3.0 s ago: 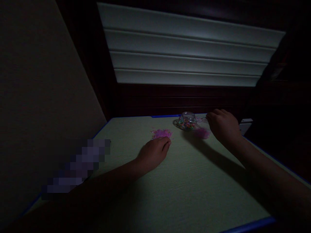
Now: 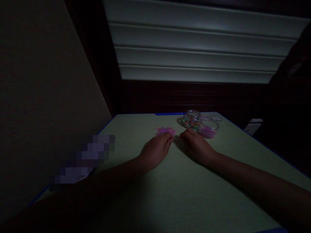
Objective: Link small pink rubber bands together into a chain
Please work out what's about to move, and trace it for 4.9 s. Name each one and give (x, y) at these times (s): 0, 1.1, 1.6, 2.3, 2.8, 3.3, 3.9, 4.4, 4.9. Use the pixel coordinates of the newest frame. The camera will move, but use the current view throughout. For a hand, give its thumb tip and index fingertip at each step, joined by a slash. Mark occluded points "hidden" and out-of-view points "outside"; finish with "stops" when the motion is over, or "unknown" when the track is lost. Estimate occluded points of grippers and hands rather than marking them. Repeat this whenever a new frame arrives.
small pink rubber band: (176, 138) (175, 140) (176, 139) (177, 139) (177, 138) (184, 136) (211, 118) (212, 119) hidden
right hand: (183, 140)/(180, 140) (180, 141)/(179, 144) (181, 140)/(179, 142) (181, 140)/(179, 141) (183, 139)/(179, 139) (188, 138)/(184, 139) (214, 117)/(215, 120) (216, 119)/(218, 122) (196, 129)/(192, 127)

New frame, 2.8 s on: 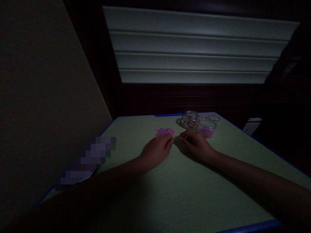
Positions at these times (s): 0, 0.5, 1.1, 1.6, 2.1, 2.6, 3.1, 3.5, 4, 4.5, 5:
small pink rubber band: (176, 138) (183, 136) (208, 118) (209, 119) hidden hidden hidden hidden hidden hidden hidden
left hand: (173, 142)/(173, 144) (174, 142)/(174, 144) (173, 143)/(173, 144) (173, 143)/(173, 144) (173, 143)/(174, 144) (173, 144)/(174, 145) (173, 144)/(173, 146) (173, 145)/(174, 146) (172, 144)/(174, 146) (171, 139)/(171, 139) (169, 138)/(168, 135)
right hand: (182, 139)/(178, 140) (186, 137)/(183, 139) (212, 117)/(212, 120) (213, 119)/(215, 122) (194, 128)/(191, 127) (184, 139)/(180, 138) (176, 133)/(175, 132) (175, 133)/(174, 133) (180, 132)/(176, 131) (178, 133)/(175, 133) (178, 133)/(174, 134)

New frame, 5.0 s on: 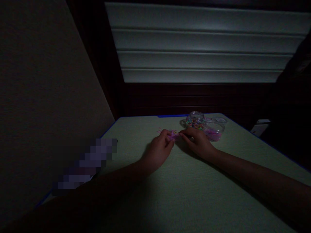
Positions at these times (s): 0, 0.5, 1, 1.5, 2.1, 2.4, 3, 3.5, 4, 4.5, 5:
left hand: (173, 140)/(171, 137) (174, 140)/(173, 136) (174, 141)/(174, 140) (173, 141)/(173, 142) (175, 142)/(174, 139) (175, 139)/(175, 141) (173, 139)/(173, 143) (173, 139)/(173, 141) (173, 139)/(174, 140) (174, 140)/(175, 140) (174, 142)/(175, 143)

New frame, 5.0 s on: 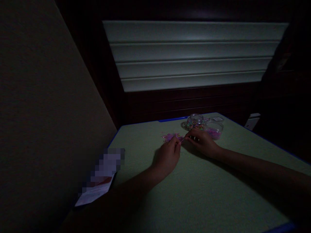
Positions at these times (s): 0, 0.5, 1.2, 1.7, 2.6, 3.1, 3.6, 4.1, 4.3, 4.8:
small pink rubber band: (183, 139) (185, 142) (214, 121) hidden hidden hidden hidden hidden hidden hidden
small pink rubber band: hidden hidden hidden hidden hidden (185, 155) (185, 154) (187, 144) stops
left hand: (180, 144)/(180, 145) (181, 146)/(182, 148) (180, 146)/(180, 148) (180, 145)/(181, 148) (180, 145)/(181, 147) (180, 145)/(181, 147) (180, 146)/(181, 148) (181, 146)/(183, 145) (185, 148)/(185, 140) (184, 148)/(185, 148)
right hand: (188, 140)/(186, 141) (192, 145)/(189, 145) (216, 123)/(214, 123) (206, 132)/(201, 131) (189, 153)/(187, 155) (191, 147)/(189, 148) (189, 154)/(185, 154) (192, 143)/(191, 147) stops

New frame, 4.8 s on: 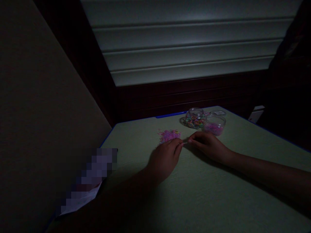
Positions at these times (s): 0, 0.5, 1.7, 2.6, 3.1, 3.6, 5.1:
small pink rubber band: (185, 143) (185, 142) (184, 143) (185, 143) (185, 143) (184, 144) (217, 115)
right hand: (189, 141)/(188, 144) (191, 137)/(188, 140) (189, 142)/(187, 144) (190, 143)/(188, 143) (190, 143)/(188, 143) (189, 145)/(188, 145) (223, 118)/(219, 119)

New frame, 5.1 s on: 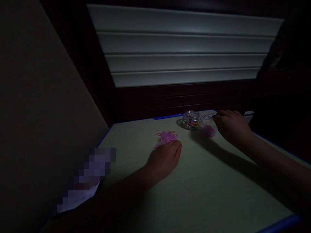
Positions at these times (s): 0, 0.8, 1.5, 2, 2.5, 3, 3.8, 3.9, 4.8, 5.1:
left hand: (181, 149)/(181, 150) (175, 143)/(175, 145) (176, 143)/(176, 146) (176, 143)/(176, 145) (179, 147)/(179, 144) (178, 144)/(179, 145) (177, 145)/(178, 146) (177, 145)/(177, 147) (178, 144)/(178, 145) (178, 146)/(178, 141)
right hand: (217, 120)/(214, 121) (199, 131)/(194, 131) (181, 143)/(181, 143) (186, 139)/(182, 139) (186, 143)/(182, 142) stops

